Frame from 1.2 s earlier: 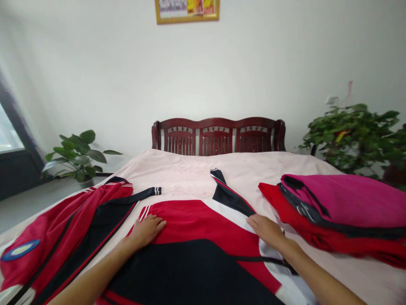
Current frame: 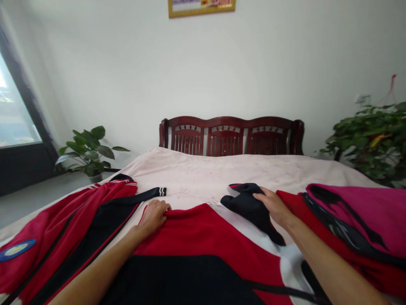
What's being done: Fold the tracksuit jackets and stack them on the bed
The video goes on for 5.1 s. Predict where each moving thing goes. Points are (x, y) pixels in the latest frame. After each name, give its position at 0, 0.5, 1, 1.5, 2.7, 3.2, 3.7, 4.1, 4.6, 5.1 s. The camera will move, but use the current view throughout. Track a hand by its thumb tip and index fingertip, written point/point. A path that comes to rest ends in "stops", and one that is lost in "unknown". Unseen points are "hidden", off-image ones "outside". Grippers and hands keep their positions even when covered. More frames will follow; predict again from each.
red, navy and white tracksuit jacket: (203, 250) (212, 277) (219, 281) (225, 286) (201, 287) (197, 286) (207, 287) (205, 281) (204, 287) (208, 287)
left hand: (164, 217)/(169, 214) (193, 235)/(192, 237) (245, 232)/(245, 238) (219, 226)/(236, 240) (166, 257)/(175, 241) unknown
right hand: (253, 196)/(248, 190) (268, 232)/(256, 219) (278, 255)/(254, 234) (273, 263)/(259, 253) (229, 254)/(224, 245) (209, 211)/(207, 214) (264, 248)/(255, 244) (266, 231)/(261, 228) (223, 272)/(216, 270) (234, 265)/(235, 242)

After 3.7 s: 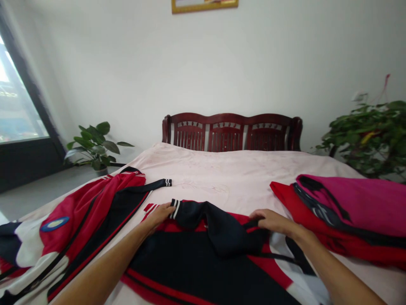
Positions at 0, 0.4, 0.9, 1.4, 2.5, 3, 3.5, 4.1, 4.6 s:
red, navy and white tracksuit jacket: (209, 252) (208, 251) (207, 253) (210, 255) (227, 263) (230, 265) (229, 261) (228, 256) (232, 258)
left hand: (178, 206)/(179, 207) (156, 198)/(157, 200) (153, 198)/(153, 191) (167, 217)/(170, 205) (140, 249)/(140, 230) (126, 270)/(139, 234) (132, 254)/(144, 231) (142, 245)/(144, 234) (145, 228)/(139, 222)
right hand: (256, 225)/(250, 223) (260, 213)/(255, 212) (223, 240)/(217, 240) (231, 238)/(233, 222) (315, 261)/(309, 258) (198, 254)/(194, 241) (174, 249)/(170, 242) (167, 211)/(165, 210) (158, 234)/(162, 220)

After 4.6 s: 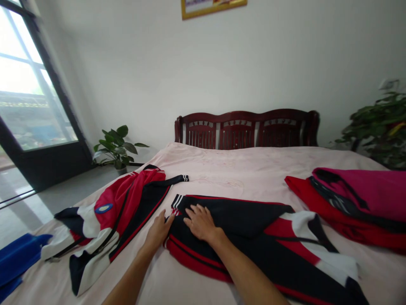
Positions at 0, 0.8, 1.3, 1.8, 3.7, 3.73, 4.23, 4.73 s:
red, navy and white tracksuit jacket: (251, 241) (245, 242) (279, 247) (272, 247) (262, 248) (264, 248) (288, 256) (282, 257)
left hand: (172, 214)/(166, 210) (180, 206)/(178, 208) (237, 209)/(234, 206) (241, 243)/(240, 224) (276, 232)/(262, 209) (276, 232)/(262, 209) (284, 271)/(278, 240) (256, 301)/(260, 259)
right hand: (185, 219)/(186, 209) (199, 221)/(198, 211) (230, 205)/(223, 203) (260, 226)/(254, 213) (265, 211)/(243, 210) (271, 212)/(248, 210) (278, 216)/(272, 203) (280, 224)/(281, 213)

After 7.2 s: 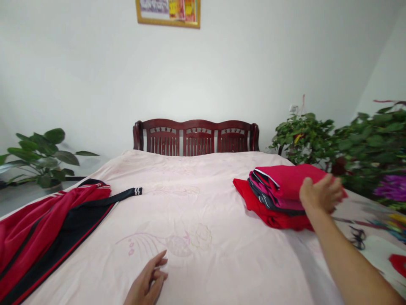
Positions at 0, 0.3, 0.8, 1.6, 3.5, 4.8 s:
red, navy and white tracksuit jacket with blue badge: (46, 233) (46, 233) (46, 233) (2, 255) (174, 244) (180, 227)
left hand: (164, 271)/(165, 253) (163, 274)/(168, 256) (162, 273)/(170, 264) outside (137, 215)/(137, 217) (133, 191)/(132, 192)
right hand: (306, 176)/(328, 172) (270, 181)/(274, 173) (210, 236)/(209, 227) (206, 236)/(207, 225) (181, 204)/(172, 195) unknown

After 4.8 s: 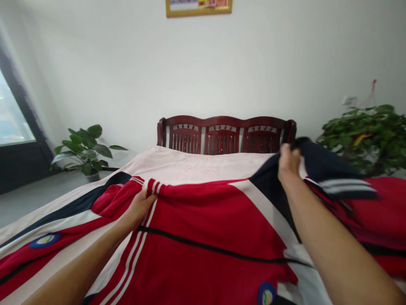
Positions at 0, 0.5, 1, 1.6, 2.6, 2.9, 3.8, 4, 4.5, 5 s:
red, navy and white tracksuit jacket with blue badge: (213, 241) (196, 243) (193, 249) (200, 266) (210, 267) (209, 262) (207, 258) (208, 261) (210, 257) (212, 261)
left hand: (161, 193)/(159, 193) (150, 217)/(147, 221) (141, 234)/(135, 221) outside (158, 205)/(163, 204) (127, 292)/(143, 265) (132, 271)/(135, 267) (123, 286)/(123, 276) (135, 251)/(134, 248) (172, 304)/(185, 272)

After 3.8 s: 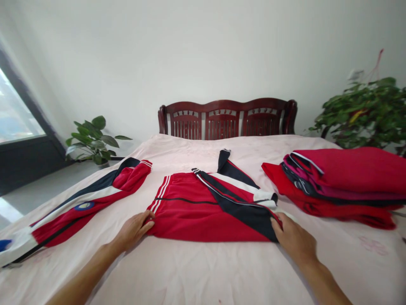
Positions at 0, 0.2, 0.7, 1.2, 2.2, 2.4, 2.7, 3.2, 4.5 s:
left hand: (152, 223)/(154, 222) (147, 231)/(146, 227) (152, 211)/(151, 210) (183, 241)/(191, 222) (165, 208)/(167, 209) (185, 222)/(192, 215) (196, 236)/(201, 219) (197, 205)/(206, 212) (146, 199)/(148, 197)
right hand: (275, 219)/(275, 218) (281, 217)/(278, 218) (283, 222)/(282, 220) (244, 229)/(240, 213) (251, 223)/(243, 215) (250, 217)/(241, 211) (234, 198)/(230, 197) (219, 216)/(214, 216) (274, 228)/(261, 221)

